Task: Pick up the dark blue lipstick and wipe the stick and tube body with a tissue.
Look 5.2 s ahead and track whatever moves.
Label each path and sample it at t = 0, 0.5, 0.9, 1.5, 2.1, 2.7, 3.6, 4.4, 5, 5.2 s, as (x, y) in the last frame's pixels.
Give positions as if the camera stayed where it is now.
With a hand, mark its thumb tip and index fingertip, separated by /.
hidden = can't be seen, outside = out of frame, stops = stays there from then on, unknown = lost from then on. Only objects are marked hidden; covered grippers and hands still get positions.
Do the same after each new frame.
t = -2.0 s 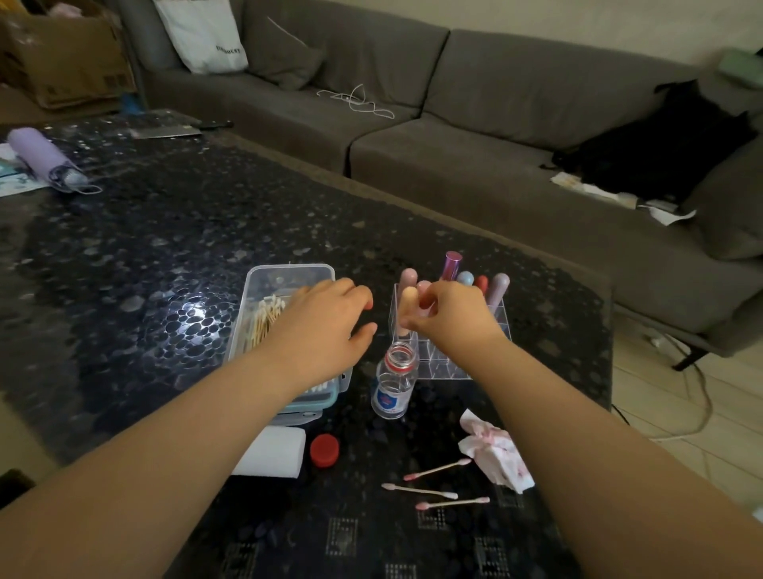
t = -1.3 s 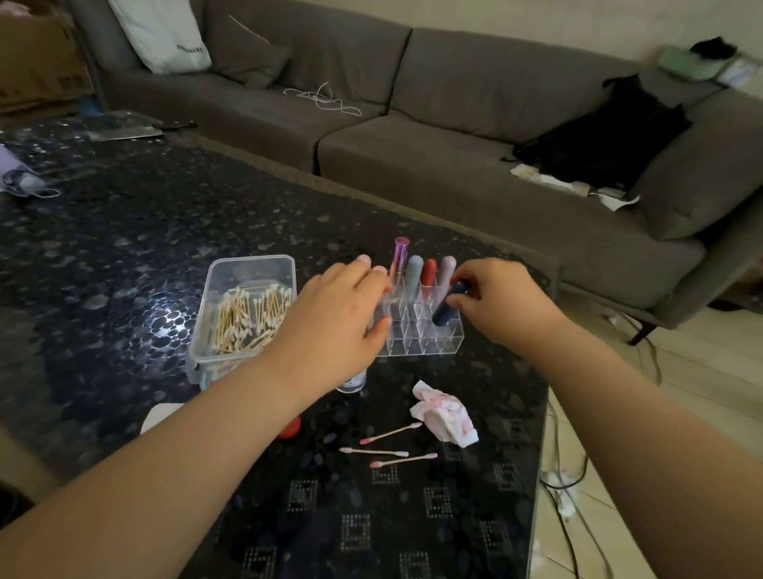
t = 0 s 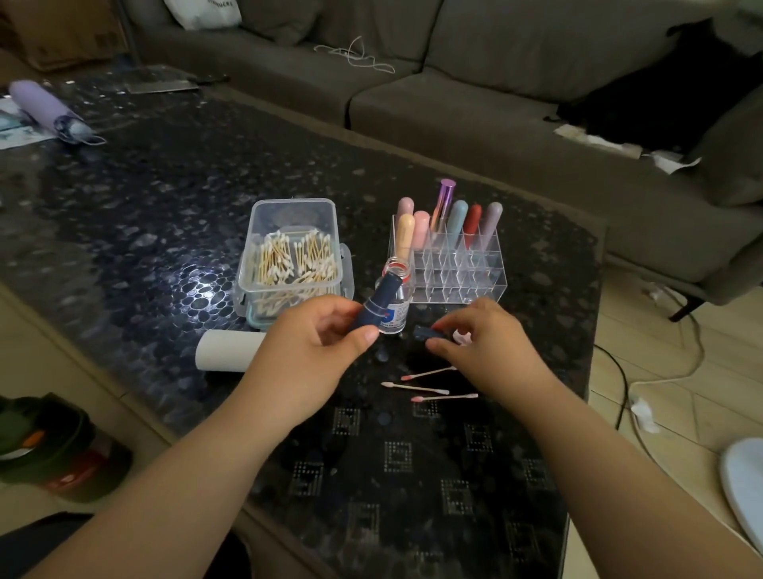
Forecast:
dark blue lipstick: (378, 303) (390, 304) (426, 316) (432, 313) (454, 312) (449, 305) (485, 315) (494, 312) (489, 317) (485, 314)
dark blue lipstick cap: (428, 334) (436, 352) (436, 352) (436, 352) (436, 352) (436, 352) hidden hidden hidden hidden
stained white tissue: (461, 338) (461, 338) (461, 338) (461, 338) (461, 338) (482, 357) (507, 335) (502, 326) (488, 309) (488, 310)
left hand: (376, 331)/(378, 318) (388, 329)/(396, 316) (426, 342)/(433, 324) (418, 322)/(441, 328) (455, 342)/(454, 324) (457, 336)/(454, 320) (492, 347)/(489, 334) (512, 355)/(513, 339) (478, 324)/(491, 336) (490, 339)/(476, 327)
right hand: (427, 337)/(430, 323) (428, 304)/(424, 284) (444, 298)/(417, 283) (449, 290)/(423, 289) (466, 299)/(442, 304) (497, 346)/(512, 340) (508, 322)/(492, 315) (510, 303)/(468, 304) (511, 288)/(465, 304) (510, 296)/(466, 295)

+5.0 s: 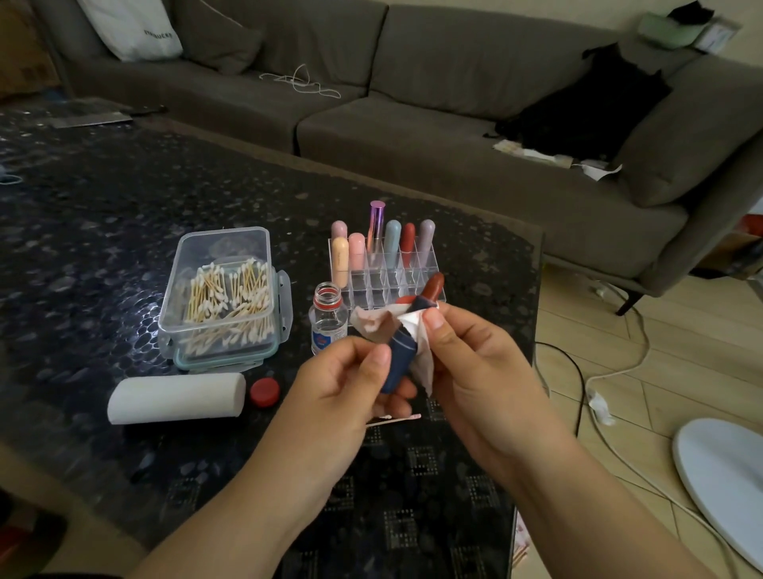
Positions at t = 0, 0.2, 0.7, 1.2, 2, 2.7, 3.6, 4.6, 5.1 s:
dark blue lipstick: (407, 339) (402, 336) (409, 330) (411, 327) (412, 329) (407, 320) (407, 322) (396, 325) (382, 328)
stained white tissue: (408, 331) (406, 331) (406, 322) (405, 315) (402, 321) (391, 315) (394, 323) (393, 334) (401, 350)
left hand: (392, 348)/(412, 357) (409, 362)/(396, 350) (404, 357)/(413, 353) (397, 353)/(407, 353) (385, 336)/(424, 361) (402, 356)/(399, 342) (395, 351)/(401, 345) (404, 361)/(390, 347) (383, 361)/(390, 337)
right hand: (423, 308)/(386, 327) (422, 316)/(384, 318) (429, 306)/(390, 309) (434, 301)/(390, 306) (428, 299)/(387, 314) (417, 316)/(381, 324) (412, 317)/(381, 329) (400, 321)/(373, 331) (399, 323)/(386, 351)

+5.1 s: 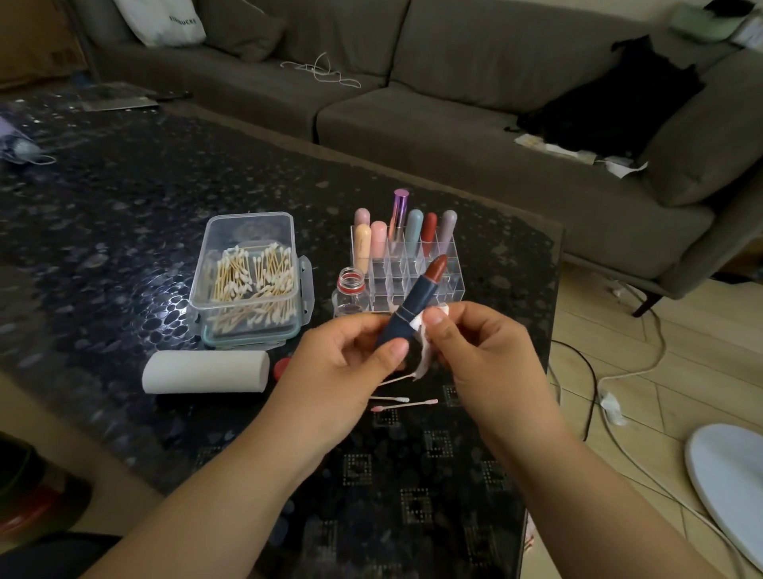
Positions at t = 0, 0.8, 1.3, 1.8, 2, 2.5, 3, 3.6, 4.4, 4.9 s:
dark blue lipstick: (409, 310) (330, 320) (380, 341) (380, 341) (381, 342) (380, 335) stops
dark blue lipstick cap: hidden (381, 350) (440, 356) (435, 360) (432, 360) (394, 374) (375, 367) (389, 376) stops
stained white tissue: (424, 334) (470, 381) (492, 404) (492, 410) (486, 411) (446, 429) (440, 402) (431, 443) (423, 435) (430, 414)
left hand: (407, 343)/(415, 320) (352, 348)/(344, 335) (388, 360)/(382, 350) (390, 358)/(378, 347) (393, 359)/(378, 340) (385, 358)/(408, 365) (371, 363)/(379, 348) (385, 374)/(392, 353) (409, 395)/(400, 330) (387, 375)/(395, 353)
right hand: (425, 307)/(411, 333) (376, 352)/(375, 336) (425, 365)/(429, 352) (418, 371)/(424, 354) (414, 372)/(418, 354) (377, 400)/(375, 370) (424, 373)/(429, 403) (407, 380)/(401, 380) (402, 374)/(407, 381) (420, 376)/(417, 374)

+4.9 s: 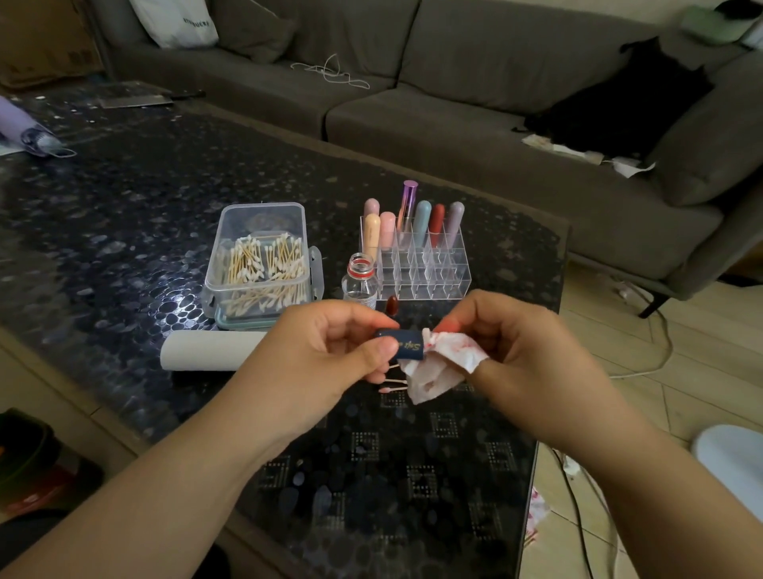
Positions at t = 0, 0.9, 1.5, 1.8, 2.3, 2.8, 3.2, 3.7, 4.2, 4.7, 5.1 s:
dark blue lipstick cap: (401, 344) (406, 342) (412, 337) (411, 346) (404, 353) (348, 346) (335, 346) (339, 353) (350, 359) stops
stained white tissue: (441, 362) (442, 356) (444, 348) (445, 355) (436, 368) (455, 321) (441, 343) stops
cotton swab: (392, 380) (392, 380) (392, 380) (392, 380) (392, 380) (392, 380) (392, 380) (375, 376) (430, 336) (419, 251) (388, 234)
left hand: (397, 346)/(405, 327) (409, 369)/(408, 331) (398, 325)/(393, 319) (401, 360)/(401, 346) (398, 364)/(391, 347) (354, 354)/(363, 331) (340, 355)/(343, 338) (344, 342)/(352, 321) (352, 344)/(358, 329) (346, 293)/(325, 253) (380, 298)/(355, 270)
right hand: (429, 348)/(425, 345) (425, 346)/(430, 342) (432, 338)/(436, 342) (435, 351)/(433, 349) (424, 360)/(429, 357) (461, 315)/(462, 309) (466, 308)/(457, 277) (386, 388)/(382, 366) (415, 349)/(422, 347) (418, 247)/(413, 249) (379, 242)/(375, 238)

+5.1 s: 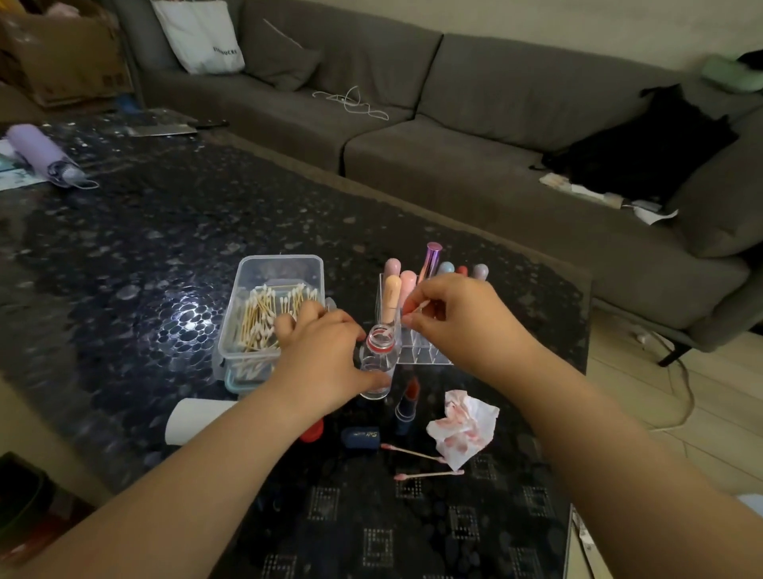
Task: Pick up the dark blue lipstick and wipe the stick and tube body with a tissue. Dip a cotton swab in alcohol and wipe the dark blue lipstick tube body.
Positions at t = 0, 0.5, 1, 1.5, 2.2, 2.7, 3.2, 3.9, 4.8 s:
dark blue lipstick: (407, 408) (407, 408) (407, 408) (407, 408) (407, 408) (407, 404) (412, 368) (433, 376) (438, 377)
cotton swab: (412, 312) (393, 331) (420, 325) (449, 326) (512, 371) (545, 388) (586, 403) (577, 446) (601, 465)
small clear alcohol bottle: (378, 359) (364, 338) (385, 326) (386, 350) (377, 378) (379, 359) stops
left hand: (399, 372)/(372, 336) (381, 347)/(375, 315) (387, 346)/(389, 301) (399, 359)/(380, 341) (380, 398)/(378, 371) (426, 410)/(409, 414) (427, 395)/(433, 377) (441, 425)/(446, 392) (444, 431)/(449, 389)
right hand: (402, 318)/(398, 311) (413, 324)/(393, 316) (431, 334)/(419, 326) (466, 324)/(456, 318) (494, 357)/(484, 358) (505, 372)/(498, 377) (527, 377)/(510, 379) (498, 377)/(492, 376) (502, 373)/(501, 377)

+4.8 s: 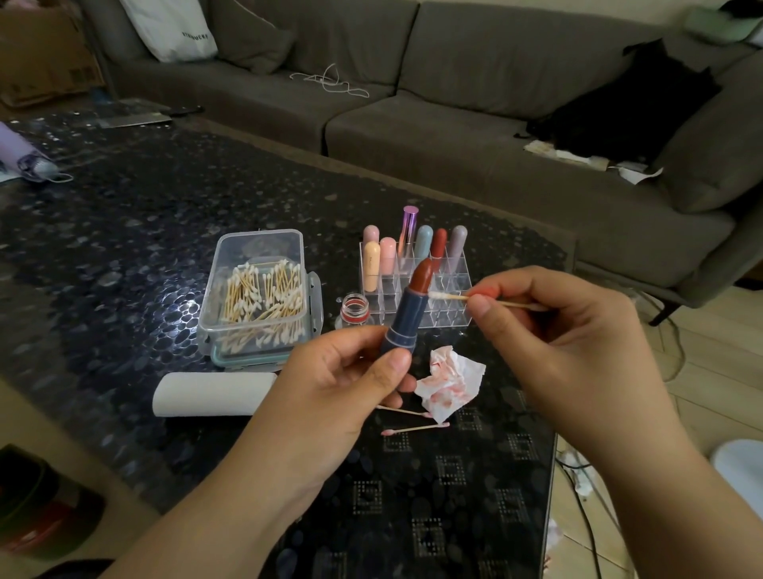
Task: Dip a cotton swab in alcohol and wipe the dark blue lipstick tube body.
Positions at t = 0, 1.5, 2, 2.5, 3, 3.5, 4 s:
left hand: (409, 365)/(419, 332) (402, 356)/(418, 345) (390, 336)/(432, 353) (412, 364)/(420, 348) (405, 356)/(418, 354) (396, 326)/(436, 356) (410, 366)/(416, 354)

